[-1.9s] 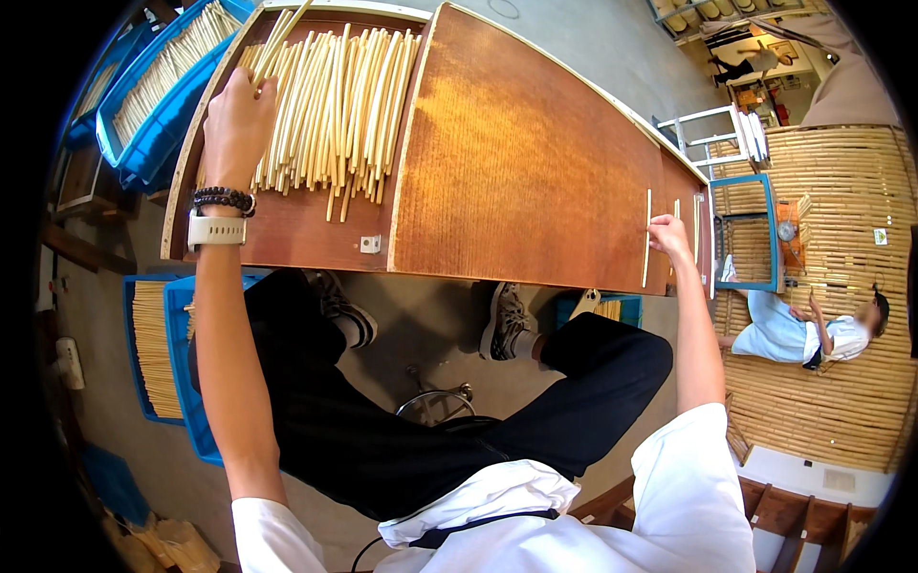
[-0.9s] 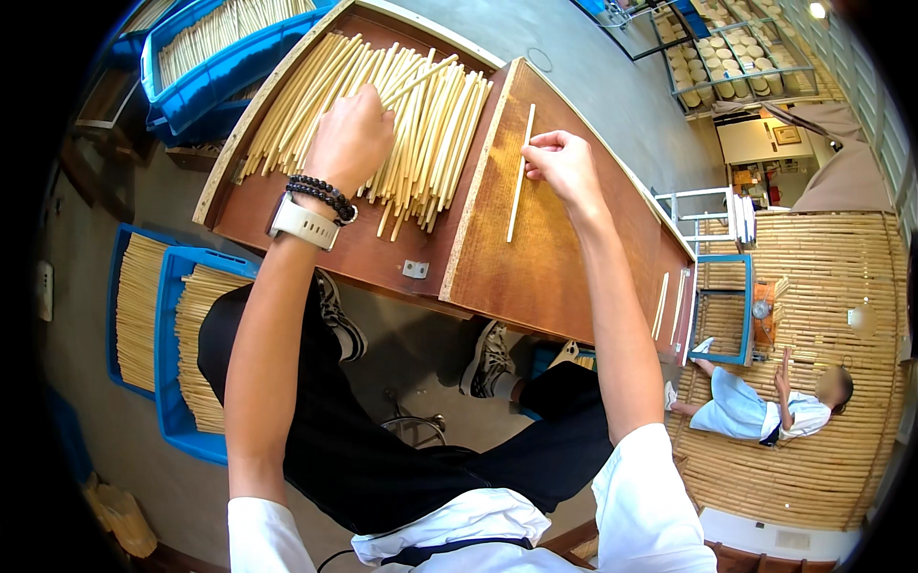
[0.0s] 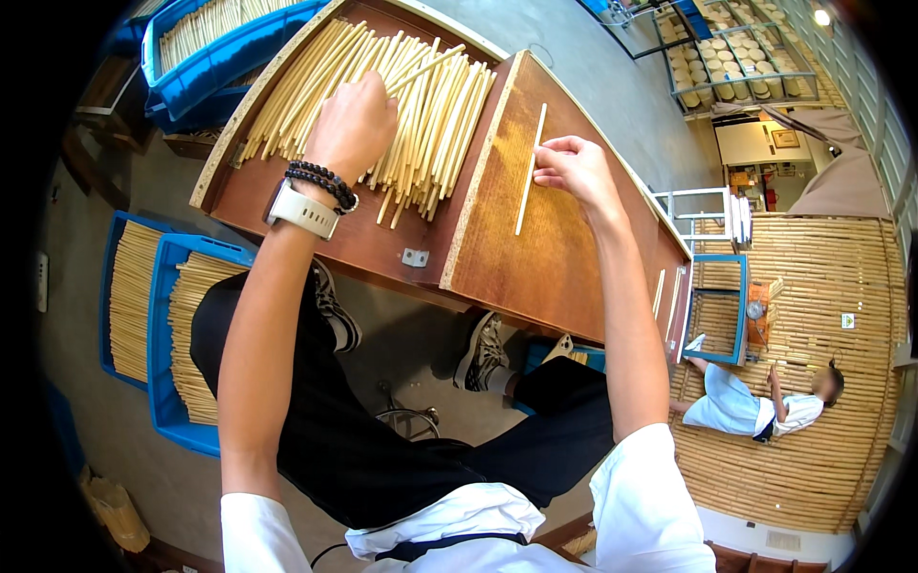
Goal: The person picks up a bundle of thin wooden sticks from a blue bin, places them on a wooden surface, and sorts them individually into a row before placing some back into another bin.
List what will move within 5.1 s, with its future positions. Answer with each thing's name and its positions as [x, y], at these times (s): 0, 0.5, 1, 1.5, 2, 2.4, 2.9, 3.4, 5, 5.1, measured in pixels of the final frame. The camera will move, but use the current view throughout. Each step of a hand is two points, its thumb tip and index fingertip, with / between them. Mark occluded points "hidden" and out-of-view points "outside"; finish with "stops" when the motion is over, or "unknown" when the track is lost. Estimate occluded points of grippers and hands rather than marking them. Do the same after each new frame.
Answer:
thin wooden stick: [531, 169] [531, 171] [563, 202] [610, 265] [566, 196] [516, 161] [519, 161] [522, 164] [606, 241] [597, 230]
thin wooden stick: [393, 83] [393, 84] [388, 84] [388, 86] [384, 145] [384, 207] [382, 205] hidden [380, 214] [375, 213]
thin wooden stick: [397, 83] [397, 84] [393, 84] [392, 86] [386, 145] [384, 207] [382, 205] hidden [380, 214] [375, 213]
thin wooden stick: [389, 80] [389, 81] [384, 81] [384, 82] [378, 144] [376, 209] [372, 205] hidden [364, 216] [359, 216]
left hand: [390, 98]/[372, 101] [388, 97]/[371, 102] [387, 94]/[366, 98] [391, 98]/[371, 98] [413, 148]/[414, 166] [403, 198]/[413, 214] [396, 199]/[406, 215] unknown
right hand: [540, 149]/[542, 152] [539, 148]/[543, 152] [597, 186]/[591, 194] [620, 248]/[618, 254] [576, 177]/[573, 183] [526, 144]/[525, 156] [527, 141]/[526, 158] [530, 141]/[534, 155] [607, 232]/[605, 235] [600, 222]/[598, 225]

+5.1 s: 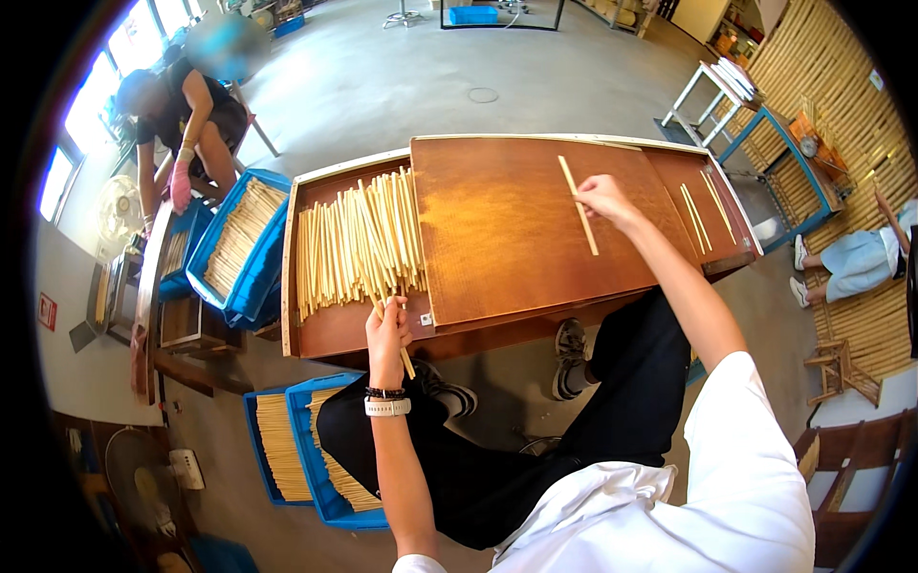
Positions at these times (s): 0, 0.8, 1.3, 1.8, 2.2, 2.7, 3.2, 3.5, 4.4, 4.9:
thin wooden stick: [578, 205] [458, 215] [494, 212] [587, 216] [575, 212] [464, 217] [495, 214] [544, 211] [662, 226] [679, 225]
right hand: [574, 197]/[577, 200] [459, 202]/[464, 208] [523, 181]/[524, 191] [586, 200]/[589, 204] [568, 203]/[572, 207] [464, 205]/[469, 210] [520, 182]/[523, 193] [578, 186]/[575, 193] [657, 213]/[659, 216] [679, 216]/[678, 218]

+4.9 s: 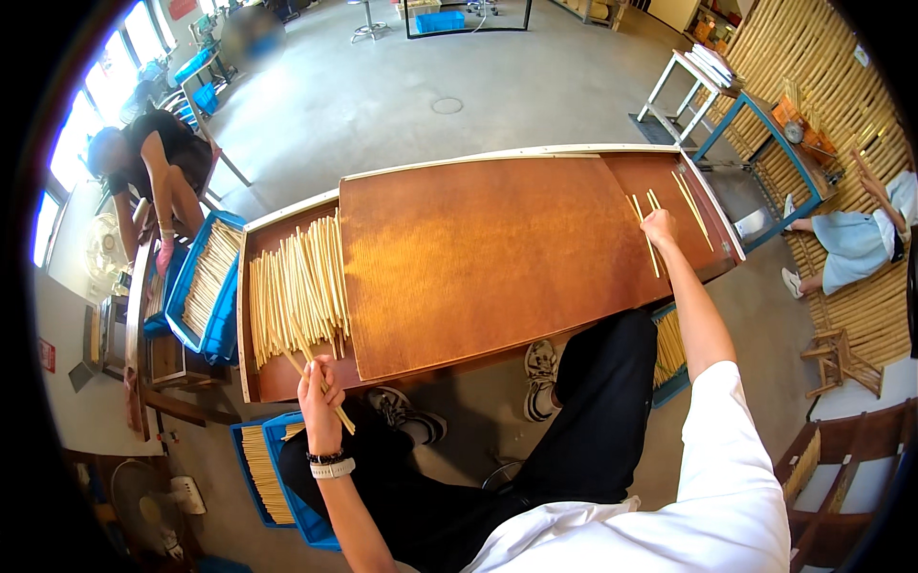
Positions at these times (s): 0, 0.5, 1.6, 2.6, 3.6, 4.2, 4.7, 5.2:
thin wooden stick: [321, 372] [374, 377] [391, 250] [369, 269] stops
thin wooden stick: [321, 372] [375, 381] [360, 467] [381, 450] [392, 258] [396, 257] [385, 271] [385, 271]
thin wooden stick: [311, 378] [369, 388] [363, 469] [382, 452] [382, 466] [385, 462] [388, 459] [420, 419]
left hand: [313, 363]/[328, 359] [366, 368]/[385, 352] [358, 457]/[375, 431] [380, 438]/[394, 408] [377, 454]/[389, 418] unknown
right hand: [645, 225]/[644, 226] [557, 277]/[551, 279] [383, 250]/[390, 248] [400, 440]/[399, 435] [394, 255]/[400, 252] [390, 255]/[401, 250] [401, 334]/[405, 334] [442, 448]/[439, 436]

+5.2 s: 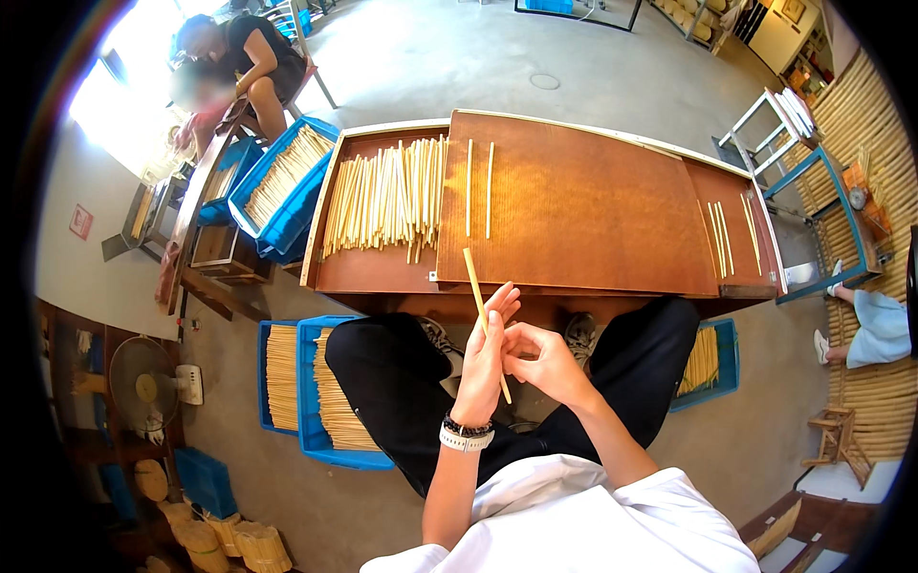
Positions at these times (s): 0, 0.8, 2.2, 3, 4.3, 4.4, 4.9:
thin wooden stick: [469, 188] [469, 188] [480, 189] [424, 167] hidden hidden hidden
thin wooden stick: [489, 189] [489, 189] [477, 190] [419, 170] hidden hidden hidden
thin wooden stick: [486, 325] [503, 195] [493, 188] [442, 167] hidden hidden hidden
left hand: [496, 311]/[508, 288] [499, 336]/[498, 309] [469, 337]/[477, 312] [441, 341]/[451, 320] [396, 259]/[415, 252] [395, 255]/[414, 247] [327, 371]/[339, 340]
right hand: [497, 358]/[497, 348] [506, 204]/[509, 200] [483, 184]/[498, 169] [437, 177]/[443, 181] [487, 263]/[484, 256] [487, 272]/[484, 265] [439, 310]/[434, 303]

